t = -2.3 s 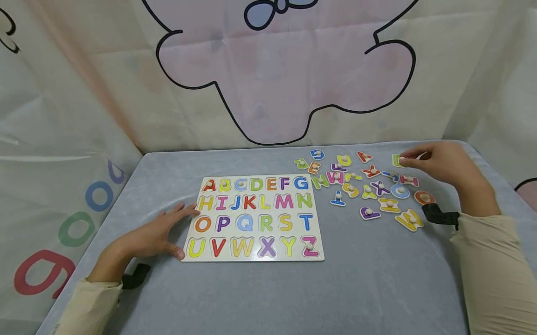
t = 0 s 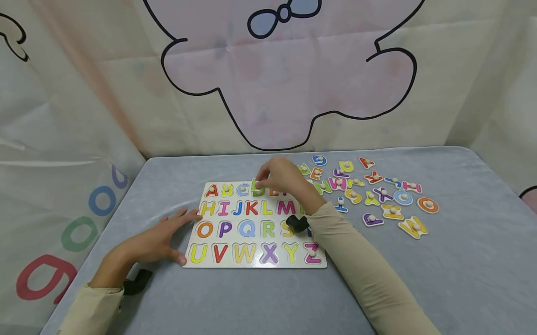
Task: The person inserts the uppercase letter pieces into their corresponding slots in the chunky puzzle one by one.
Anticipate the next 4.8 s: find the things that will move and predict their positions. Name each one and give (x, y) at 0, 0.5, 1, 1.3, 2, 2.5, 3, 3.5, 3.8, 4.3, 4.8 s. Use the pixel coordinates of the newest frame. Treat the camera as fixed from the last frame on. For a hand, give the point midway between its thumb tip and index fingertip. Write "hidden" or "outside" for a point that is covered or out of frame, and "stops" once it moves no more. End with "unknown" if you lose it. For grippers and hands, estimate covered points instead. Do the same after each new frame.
orange letter E piece: (316, 173) (316, 173) (316, 173) (316, 173) (316, 173) (316, 173) (316, 173) (316, 173) (315, 173) (314, 170) (284, 177)
right hand: (260, 185) (262, 190) (260, 191) (261, 191) (277, 169) (309, 162) (321, 166) (322, 167) (322, 172) (318, 170) (286, 176)

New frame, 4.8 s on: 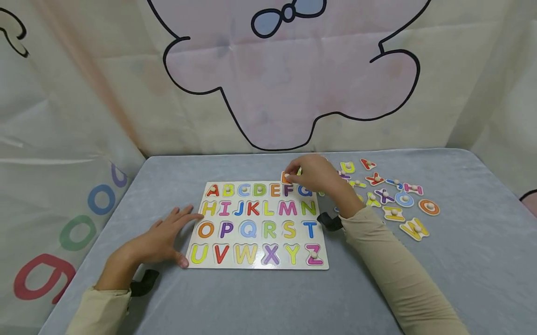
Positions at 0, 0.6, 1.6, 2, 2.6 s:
orange letter E piece: (287, 178) (275, 187) stops
right hand: (289, 177) (276, 185) (277, 191) (287, 175) unknown

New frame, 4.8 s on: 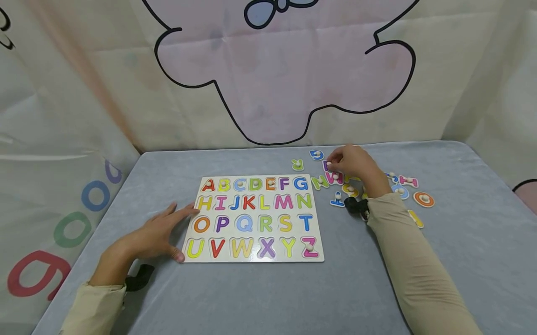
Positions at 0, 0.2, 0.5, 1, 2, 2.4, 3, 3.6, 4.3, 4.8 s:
purple letter F piece: (328, 167) (328, 167) (327, 166) (321, 162) (284, 181) stops
right hand: (333, 166) (332, 165) (333, 164) (327, 162) (288, 181) (287, 182) (287, 184) (287, 184) (301, 169) (346, 143)

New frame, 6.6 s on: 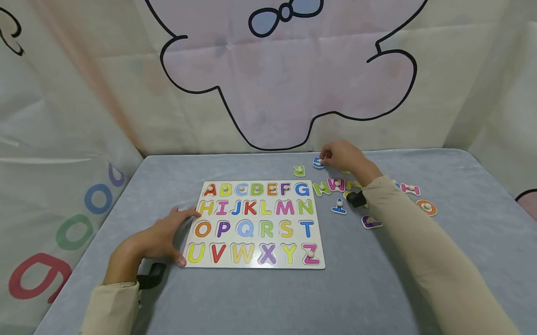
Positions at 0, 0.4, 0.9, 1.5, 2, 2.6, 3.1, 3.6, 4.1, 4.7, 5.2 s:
blue letter G piece: (319, 163) (318, 168) (318, 167) (319, 167) (319, 166) (306, 178) (301, 186) stops
right hand: (326, 163) (326, 168) (324, 167) (323, 167) (323, 165) (309, 176) (303, 185) (304, 189) (303, 190) (332, 164) (361, 153)

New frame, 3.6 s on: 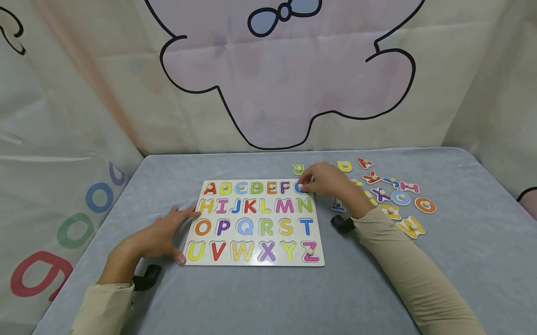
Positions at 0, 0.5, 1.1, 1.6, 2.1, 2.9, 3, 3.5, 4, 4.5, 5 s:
yellow letter H piece: (391, 212) (391, 212) (391, 212) (391, 212) (391, 212) (392, 213) (392, 213) (389, 210) (388, 209) (377, 204) (370, 204)
right hand: (303, 188) (303, 189) (331, 163) (359, 152) (382, 178) (397, 215) (396, 214) (396, 212) (396, 211) (393, 203) (381, 207)

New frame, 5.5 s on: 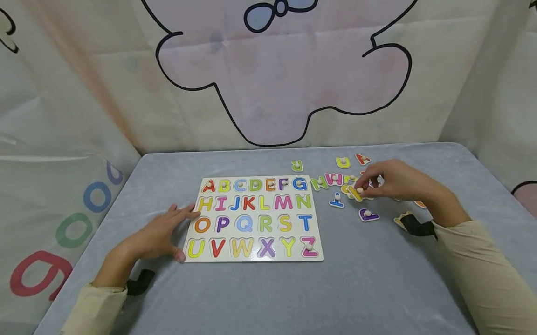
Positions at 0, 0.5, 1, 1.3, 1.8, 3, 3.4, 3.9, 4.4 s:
yellow letter H piece: (356, 193) (298, 185) (244, 192) (224, 195) (205, 201) stops
right hand: (363, 196) (304, 188) (248, 193) (227, 197) (207, 201) (219, 199) (273, 190) (386, 159) (410, 175)

